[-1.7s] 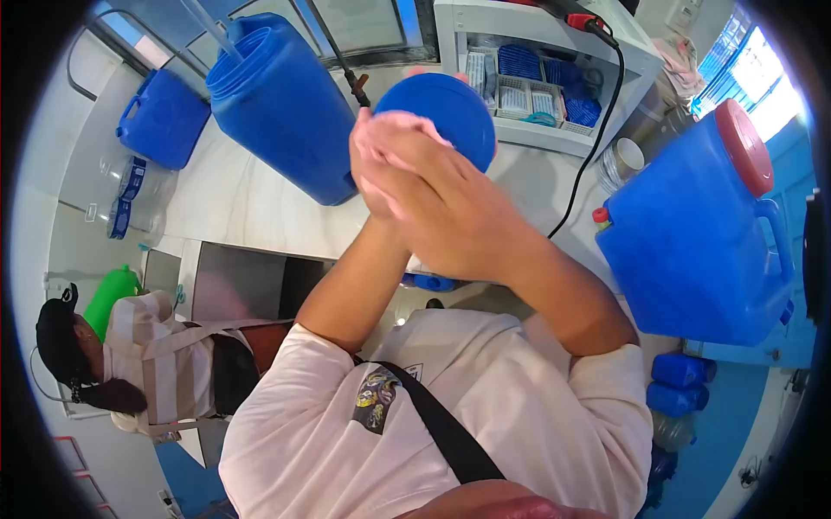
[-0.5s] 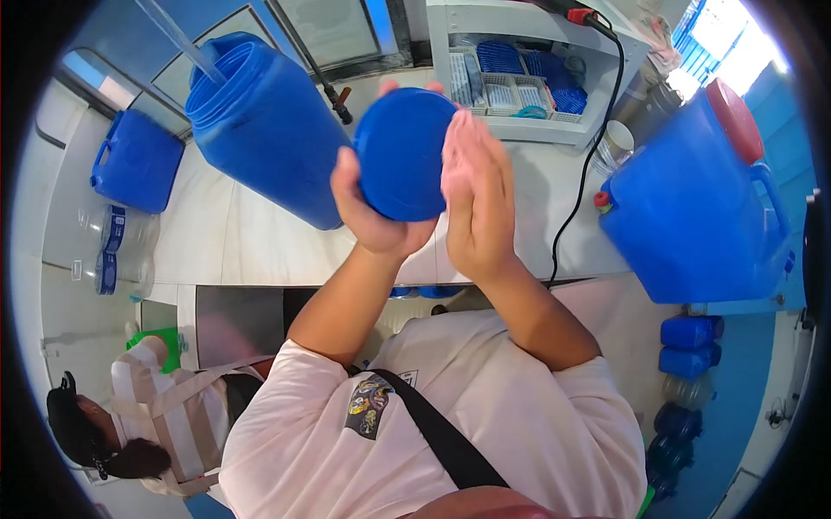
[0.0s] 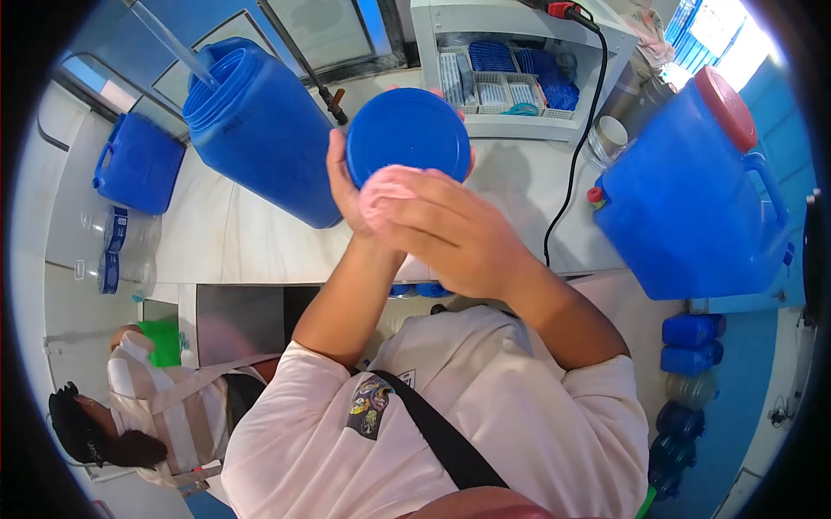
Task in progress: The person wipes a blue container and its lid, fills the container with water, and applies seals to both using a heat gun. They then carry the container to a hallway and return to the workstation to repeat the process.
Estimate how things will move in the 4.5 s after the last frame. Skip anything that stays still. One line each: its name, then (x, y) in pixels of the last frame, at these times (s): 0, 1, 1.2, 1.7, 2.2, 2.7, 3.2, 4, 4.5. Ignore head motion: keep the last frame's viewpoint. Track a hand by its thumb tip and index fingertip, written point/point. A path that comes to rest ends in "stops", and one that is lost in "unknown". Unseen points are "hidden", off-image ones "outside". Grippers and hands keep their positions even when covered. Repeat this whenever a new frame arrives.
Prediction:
round blue lid: (408, 143) (511, 171) (542, 138) (533, 139) (541, 123) (567, 175) (530, 185) (532, 181) (530, 192)
pink cloth: (388, 192) (551, 128) (529, 148) (540, 146) (532, 140) (583, 161) (558, 173) (549, 202) (577, 155)
left hand: (340, 134)/(421, 95) (441, 136)/(514, 100) (473, 135)/(515, 90) (464, 119)/(522, 72) (453, 113)/(513, 79) (529, 179)/(543, 88) (460, 164)/(539, 141) (467, 153)/(527, 97) (474, 163)/(538, 121)
right hand: (421, 237)/(392, 215) (548, 163)/(554, 113) (531, 215)/(518, 178) (543, 210)/(539, 169) (529, 209)/(518, 162) (591, 170)/(586, 128) (561, 207)/(554, 181) (552, 238)/(545, 213) (570, 195)/(571, 160)

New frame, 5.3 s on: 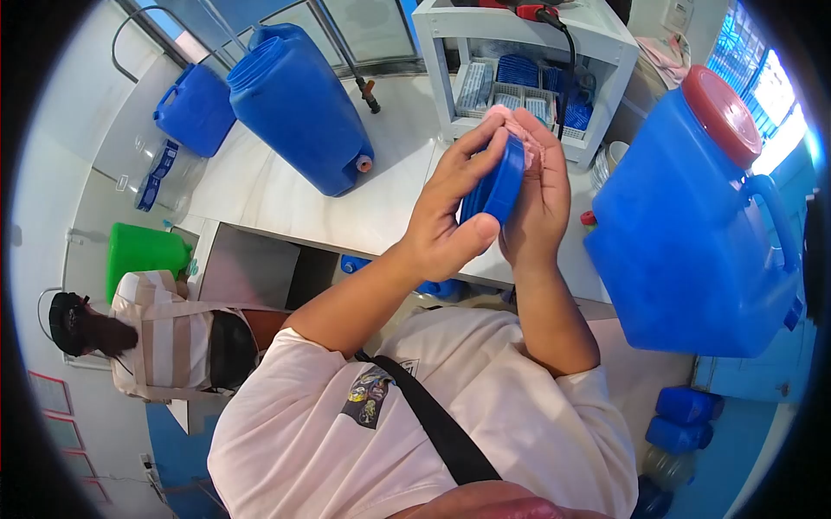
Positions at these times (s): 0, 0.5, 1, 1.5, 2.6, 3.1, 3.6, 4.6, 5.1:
round blue lid: (495, 179) (442, 201) (411, 139) (416, 152) (373, 132) (439, 184) (436, 183) stops
pink cloth: (517, 132) (441, 137) (423, 160) (452, 138) (393, 154) (416, 130) (276, 35) (303, 110) (316, 142)
left hand: (494, 228)/(505, 135) (402, 163)/(463, 142) (334, 118)/(417, 75) (351, 124)/(425, 87) (330, 108)/(370, 85) (430, 194)/(409, 158) (229, 36)/(233, 30) unknown
right hand: (539, 143)/(521, 114) (455, 177)/(430, 151) (433, 212)/(418, 179) (468, 184)/(447, 151) (410, 175)/(396, 162) (428, 124)/(428, 110) (282, 40)/(276, 31) unknown

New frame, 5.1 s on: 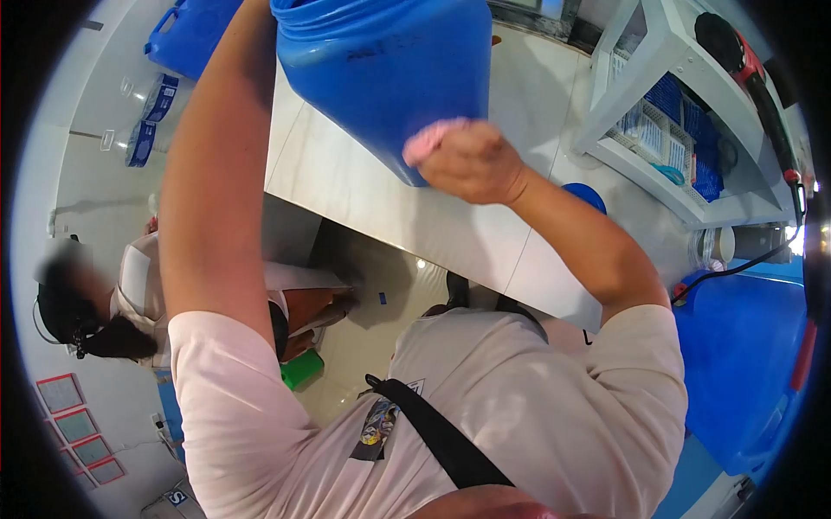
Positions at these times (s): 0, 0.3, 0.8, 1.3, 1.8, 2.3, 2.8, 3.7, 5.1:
pink cloth: (432, 139) (455, 59) (428, 7) (507, 20) outside (454, 14) (272, 64) (514, 228) (543, 140)
left hand: outside outside outside outside outside outside (213, 60)/(266, 33) (454, 204)/(460, 174) (239, 21)/outside
right hand: (440, 160)/(441, 165) (459, 113)/(467, 133) (471, 13)/outside (492, 27)/(488, 10) outside (433, 46)/(423, 36) (305, 122)/(291, 96) (585, 194)/(564, 182) (536, 165)/(505, 84)

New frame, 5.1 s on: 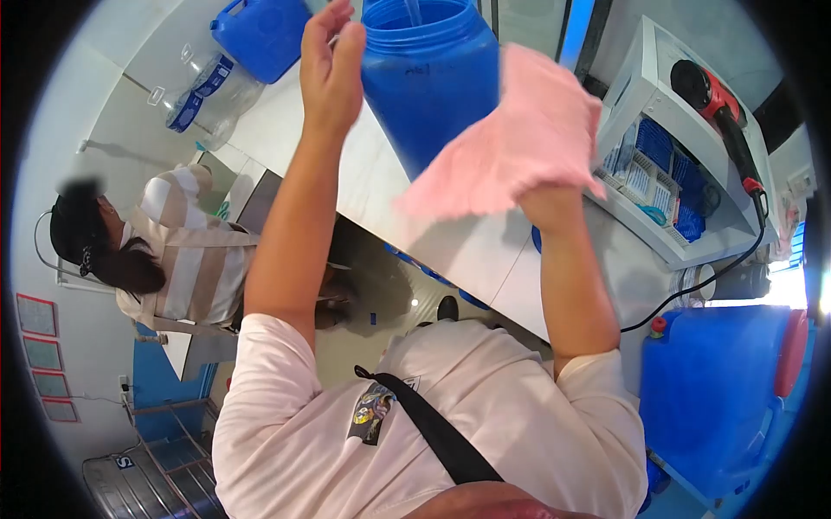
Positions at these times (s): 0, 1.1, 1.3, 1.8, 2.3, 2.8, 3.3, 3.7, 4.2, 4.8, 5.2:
pink cloth: (526, 140) (511, 112) (490, 9) (507, 131) (554, 179) (423, 256) (368, 116) (361, 108) (411, 183) (366, 32) (356, 30)
left hand: (353, 27)/(346, 1) (348, 14)/(381, 11) (349, 16)/(385, 6) (349, 20)/(380, 8) (335, 78)/(337, 57) (429, 214)/(439, 202) (409, 116)/(390, 81) (341, 35)/(371, 10) (367, 127)/(375, 108) outside outside
right hand: (518, 150)/(507, 106) (497, 101)/(500, 78) outside (475, 55)/(464, 60) (535, 192)/(523, 172) (470, 200)/(430, 147) (502, 68)/(504, 45) (509, 72)/(486, 42) unknown

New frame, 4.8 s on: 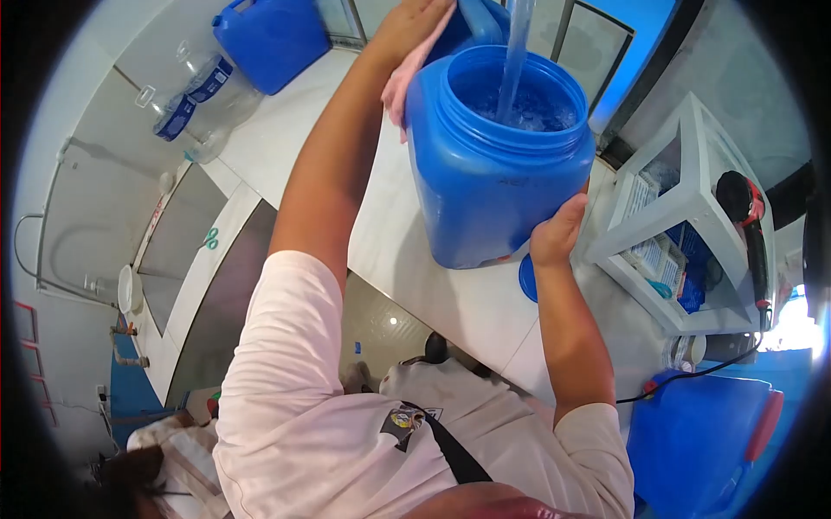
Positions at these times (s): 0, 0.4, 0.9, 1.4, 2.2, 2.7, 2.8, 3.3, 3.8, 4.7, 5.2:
pink cloth: (409, 71) (395, 65) (417, 222) (538, 313) (569, 127) (548, 194) (546, 202) (597, 109) (543, 196) hidden hidden
left hand: outside outside/(448, 3) (422, 148)/(435, 132) (516, 317)/(524, 302) (418, 28)/(457, 31) (409, 43)/(447, 50) (411, 45)/(447, 50) (394, 46)/(439, 50) (395, 50)/(436, 51) (377, 134)/(406, 93) (393, 126)/(401, 85)

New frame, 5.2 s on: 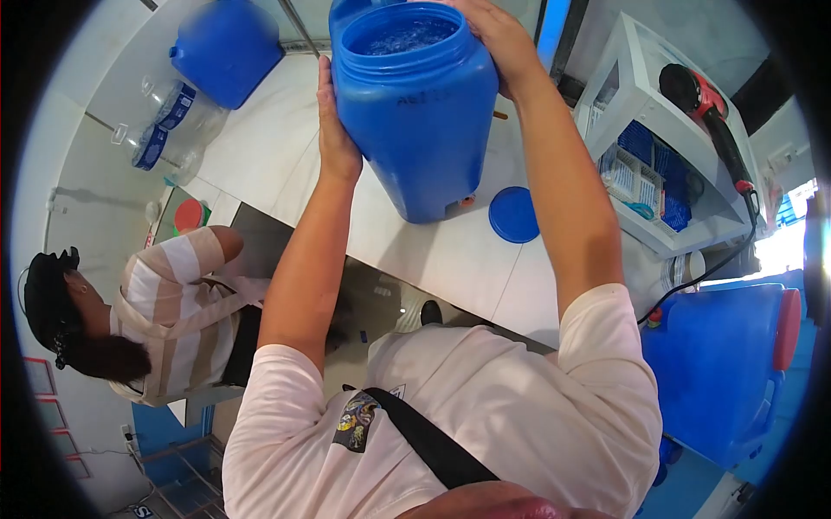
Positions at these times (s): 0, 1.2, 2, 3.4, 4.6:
pink cloth: hidden (469, 10) (488, 144) (490, 124) hidden
left hand: (317, 88)/(327, 60) (309, 28)/(363, 31) (314, 29)/(354, 30) (309, 31)/(350, 20) (301, 37)/(339, 28)
right hand: outside/(436, 2) (485, 4)/outside (475, 132)/(488, 106) (463, 133)/(468, 113) (498, 77)/(488, 68)

